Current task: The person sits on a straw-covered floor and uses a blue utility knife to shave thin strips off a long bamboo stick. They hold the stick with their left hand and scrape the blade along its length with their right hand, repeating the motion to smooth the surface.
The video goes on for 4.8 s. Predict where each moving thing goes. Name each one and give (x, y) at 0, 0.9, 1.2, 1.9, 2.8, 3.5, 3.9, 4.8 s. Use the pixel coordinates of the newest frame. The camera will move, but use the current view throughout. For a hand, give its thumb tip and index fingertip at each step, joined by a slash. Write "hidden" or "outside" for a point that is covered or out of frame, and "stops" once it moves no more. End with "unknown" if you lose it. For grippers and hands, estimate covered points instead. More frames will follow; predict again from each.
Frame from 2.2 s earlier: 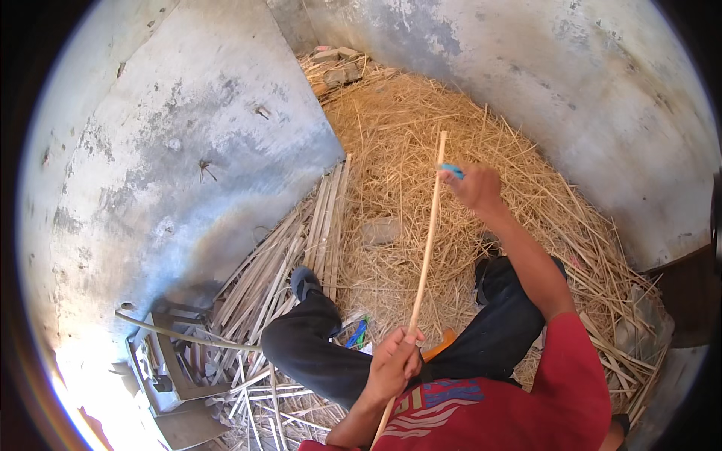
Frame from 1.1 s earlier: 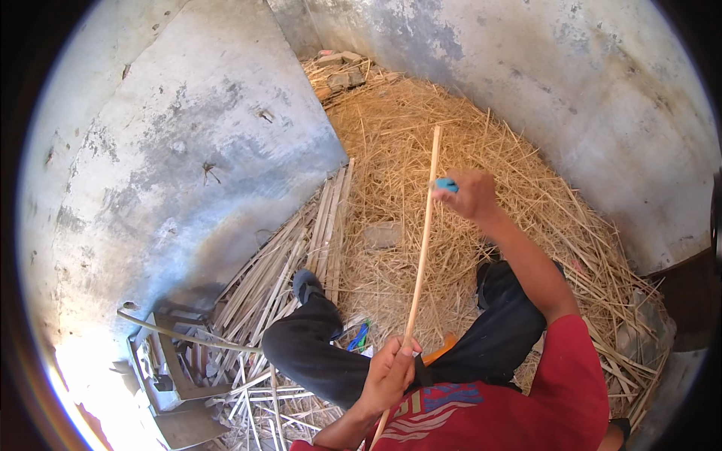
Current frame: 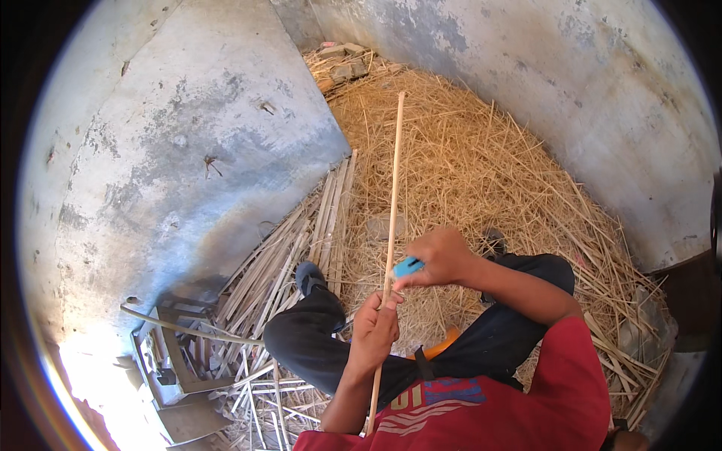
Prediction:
long bamboo stick: (389, 265) (401, 279) (395, 279) (405, 283) (389, 298) (396, 275) (403, 280) (402, 284)
blue utility knife: (413, 264) (426, 217) (419, 240) (427, 227) (460, 177) (418, 244) (426, 220) (428, 214)
left hand: (390, 300)/(400, 300) (402, 317)/(408, 313) (400, 321)/(402, 317) (401, 336)/(410, 332) (386, 345)/(395, 341) (396, 315)/(404, 304) (399, 322)/(404, 311) (399, 333)/(405, 324)
right hand: (397, 286)/(426, 261) (404, 240)/(438, 228) (401, 261)/(433, 243) (411, 239)/(442, 228) (439, 172)/(449, 181) (398, 267)/(432, 248) (402, 253)/(434, 238) (408, 231)/(437, 222)

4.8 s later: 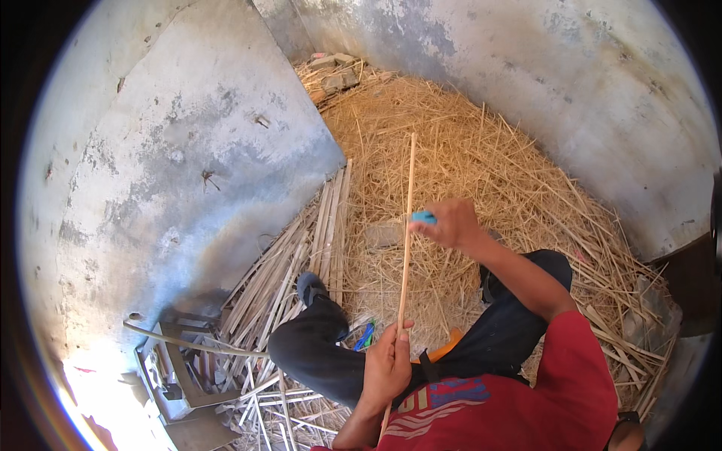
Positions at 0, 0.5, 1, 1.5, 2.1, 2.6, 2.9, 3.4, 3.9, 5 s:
long bamboo stick: (404, 288) (422, 284) (394, 264) (437, 250) (393, 253) (392, 251) (406, 251) (381, 274) (402, 247) (393, 246)
blue utility knife: (426, 218) (446, 171) (435, 181) (472, 155) (411, 236) (412, 250) (429, 202) (427, 208) (426, 215) (427, 216)
left hand: (404, 336)/(409, 326) (413, 363)/(415, 352) (391, 291)/(407, 287) (409, 352)/(424, 347) (394, 334)/(401, 323) (393, 347)/(396, 337) (403, 355)/(406, 345) (387, 375)/(393, 368) (398, 358)/(403, 350) (394, 313)/(402, 300)
right hand: (408, 235)/(435, 226) (429, 176)/(450, 181) (415, 183)/(425, 203) (453, 135)/(451, 152) (395, 256)/(422, 239) (396, 272)/(424, 247) (413, 217)/(446, 205) (485, 125)/(496, 152) (409, 231)/(435, 217) (410, 223)/(427, 225)

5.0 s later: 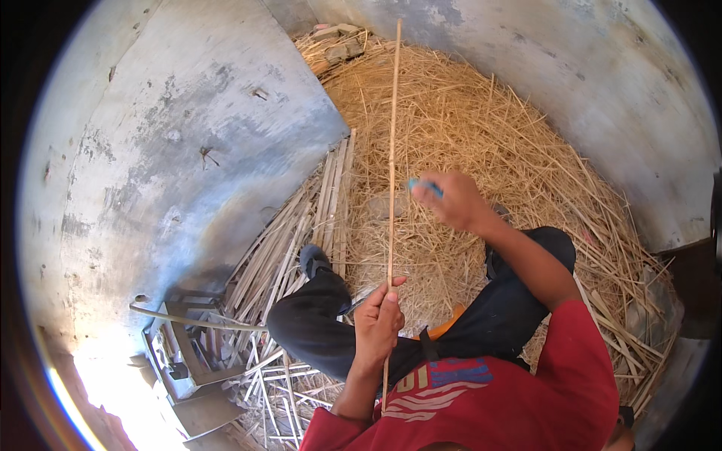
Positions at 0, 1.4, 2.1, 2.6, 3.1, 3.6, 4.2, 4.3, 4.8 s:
long bamboo stick: (391, 220) (397, 245) (443, 248) (412, 239) (385, 230) (376, 236) (407, 245) (411, 245) (425, 248)
blue utility knife: (429, 188) (419, 207) (487, 115) (447, 165) (423, 227) (418, 245) (434, 170) (442, 157) (471, 112)
left hand: (391, 291)/(401, 277) (393, 323)/(397, 310) (407, 352)/(415, 338) (397, 339)/(404, 327) (383, 330)/(390, 319) (378, 330)/(385, 319) (396, 342)/(401, 331) (397, 343)/(402, 332) (401, 353)/(407, 343)
right hand: (409, 196)/(429, 198) (403, 230)/(434, 206) (467, 106)/(492, 134) (428, 172)/(460, 174) (409, 253)/(427, 222) (409, 285)/(381, 231) (423, 180)/(421, 154) (430, 162)/(433, 140) (457, 114)/(476, 118)

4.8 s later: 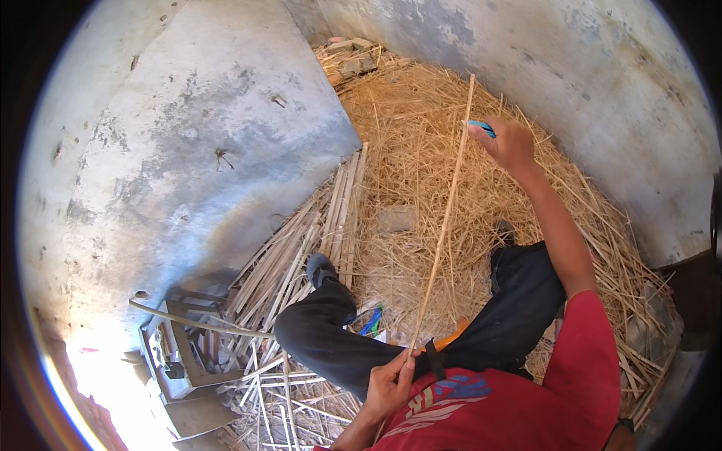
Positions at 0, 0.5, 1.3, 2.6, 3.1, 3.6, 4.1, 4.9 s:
long bamboo stick: (438, 257) (403, 256) (435, 236) (466, 252) (423, 271) (430, 271) (437, 272) (430, 292)
blue utility knife: (484, 129) (480, 142) (471, 168) (488, 143) (460, 188) (462, 210) (471, 177) hidden
left hand: (412, 359)/(417, 350) (391, 358)/(403, 353) (405, 348)/(414, 338) (413, 381)/(425, 372) (409, 346)/(418, 330) (411, 354)/(425, 343) (416, 359)/(428, 346) (403, 380)/(415, 372)
right hand: (471, 130)/(488, 135) (518, 123)/(533, 146) (448, 157)/(445, 173) (475, 146)/(501, 158) (444, 203)/(475, 193) (446, 227)/(477, 210) (456, 195)/(484, 190) (543, 108)/(544, 134)

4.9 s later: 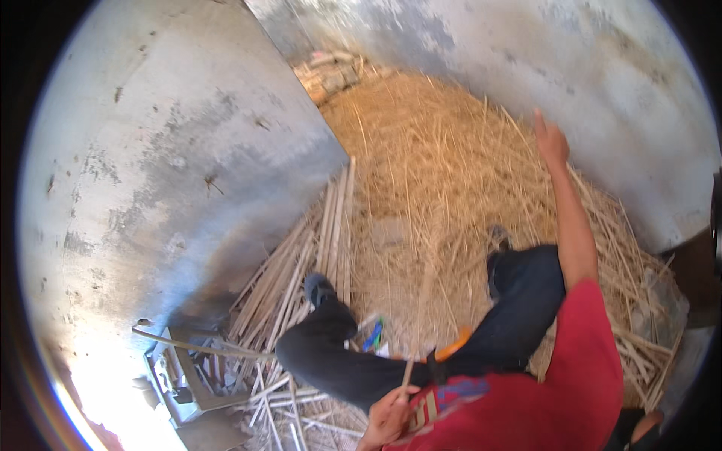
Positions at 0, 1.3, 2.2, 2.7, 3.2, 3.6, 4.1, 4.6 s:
long bamboo stick: (425, 304) (418, 288) (404, 311) (406, 270) (410, 266) (399, 269) (406, 278) (409, 279)
blue utility knife: hidden (445, 212) (514, 140) (429, 271) (430, 252) (419, 275) (421, 249) (427, 225)
left hand: (405, 392)/(417, 383) (411, 365)/(419, 351) (391, 381)/(408, 370) (396, 334)/(414, 315) (410, 328)/(412, 306) (406, 328)/(405, 308) (410, 336)/(407, 314) (412, 341)/(409, 318)
right hand: (528, 110)/(531, 136) (431, 226)/(457, 212) (503, 133)/(507, 144) (413, 304)/(434, 268) (413, 283)/(441, 250) (405, 304)/(433, 270) (407, 275)/(436, 248) (409, 257)/(439, 229)

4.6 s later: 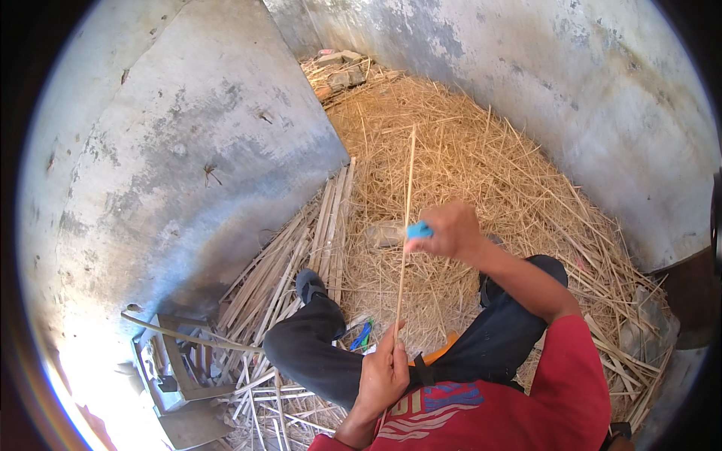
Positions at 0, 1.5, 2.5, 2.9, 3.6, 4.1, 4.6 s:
long bamboo stick: (402, 283) (401, 269) (390, 275) (402, 278) (411, 277) (465, 309) (384, 281)
blue utility knife: (423, 230) (422, 229) (410, 275) (427, 209) (436, 199) (424, 239) (409, 280)
left hand: (401, 345)/(399, 322) (395, 298)/(415, 303) (384, 305)/(406, 315) (391, 311)/(413, 322) (399, 333)/(425, 343) (413, 399)/(434, 412) (373, 305)/(383, 324)
right hand: (402, 261)/(434, 235) (404, 258)/(434, 237) (397, 291)/(425, 261) (407, 230)/(436, 214) (421, 218)/(450, 202) (505, 115)/(513, 146) (396, 298)/(420, 271)

